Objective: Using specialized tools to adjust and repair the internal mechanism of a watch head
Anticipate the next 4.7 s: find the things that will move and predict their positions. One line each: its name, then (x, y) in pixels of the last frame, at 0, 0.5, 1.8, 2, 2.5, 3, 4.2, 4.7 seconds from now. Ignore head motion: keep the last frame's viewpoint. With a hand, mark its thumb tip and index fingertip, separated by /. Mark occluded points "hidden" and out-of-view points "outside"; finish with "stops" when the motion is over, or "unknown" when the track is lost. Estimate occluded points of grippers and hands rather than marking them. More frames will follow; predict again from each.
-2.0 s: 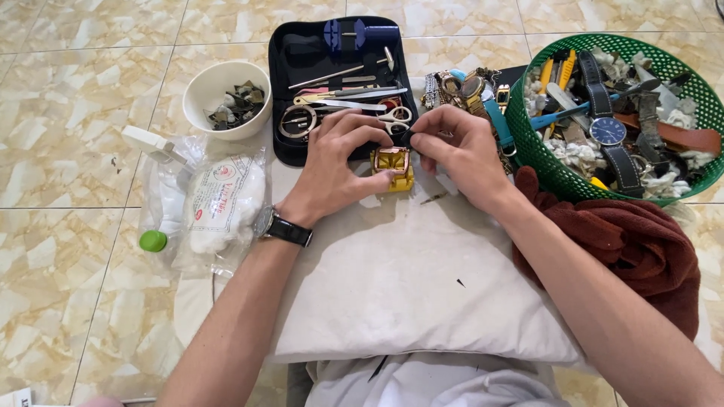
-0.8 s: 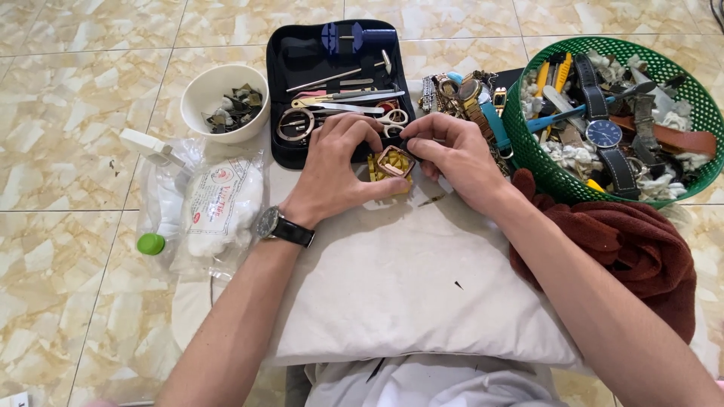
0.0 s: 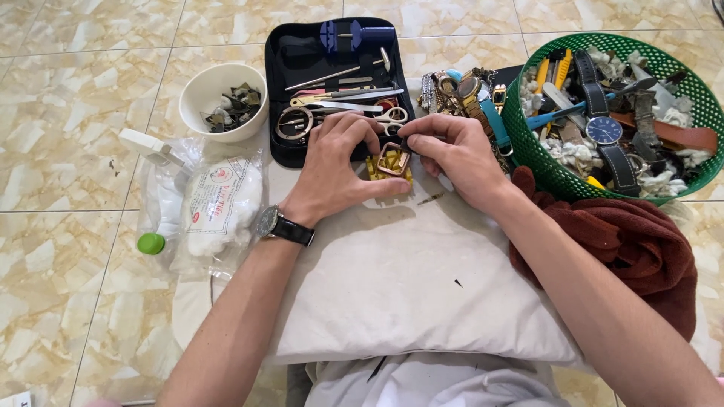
left hand: (408, 185)/(377, 155) (406, 182)/(386, 145) (401, 180)/(393, 146) stops
right hand: (414, 143)/(406, 133) (407, 151)/(411, 123) (404, 157)/(398, 144) (402, 158)/(396, 150) (405, 162)/(392, 155) (408, 163)/(390, 160) (404, 157)/(398, 159) (404, 159)/(401, 159)

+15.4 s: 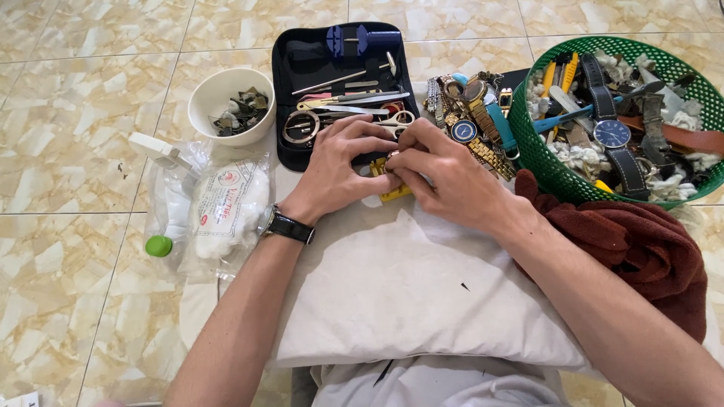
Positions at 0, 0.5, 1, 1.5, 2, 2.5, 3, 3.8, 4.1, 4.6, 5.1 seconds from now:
rose-gold rectangular watch case: (394, 162) (394, 162) (395, 163) (395, 163) (397, 160) (402, 158) (396, 161) (398, 156) (397, 160) (390, 164) (378, 171)
small black sandpaper piece: hidden hidden hidden hidden hidden hidden (398, 156) (407, 140) (407, 135) (404, 139) (411, 130)
left hand: (397, 180)/(396, 149) (399, 179)/(395, 150) (400, 178)/(394, 149) (401, 178)/(396, 149) (405, 179)/(395, 151) (402, 179)/(393, 145) (396, 175)/(390, 148) (396, 173)/(382, 146) (411, 196)/(387, 151) (405, 182)/(391, 149) (396, 192)/(386, 145)
right hand: (401, 169)/(394, 169) (403, 168)/(396, 169) (403, 160)/(396, 162) (408, 159)/(397, 161) (403, 157)/(392, 149) (416, 148)/(400, 144) (405, 156)/(394, 148) (418, 141)/(409, 134) (418, 138)/(409, 128) (413, 141)/(407, 130) (418, 139)/(410, 118)

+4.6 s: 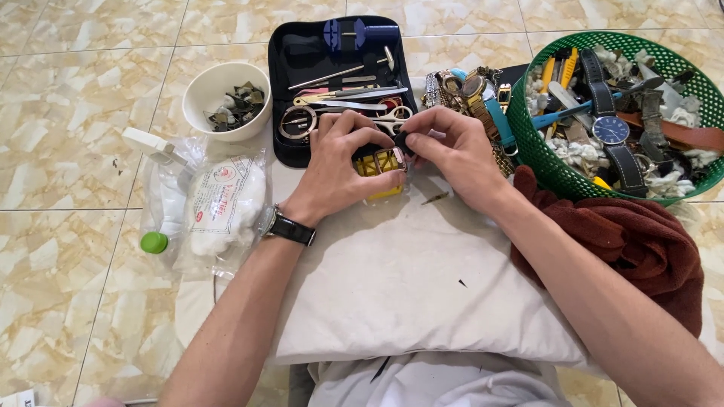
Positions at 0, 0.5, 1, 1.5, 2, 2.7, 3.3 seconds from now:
yellow plastic watch holder: (380, 175) (378, 172) (395, 168) stops
right hand: (412, 139)/(406, 128) (417, 137)/(409, 115) (410, 136)/(406, 119) (400, 146)/(400, 134) (400, 154)/(396, 133) stops

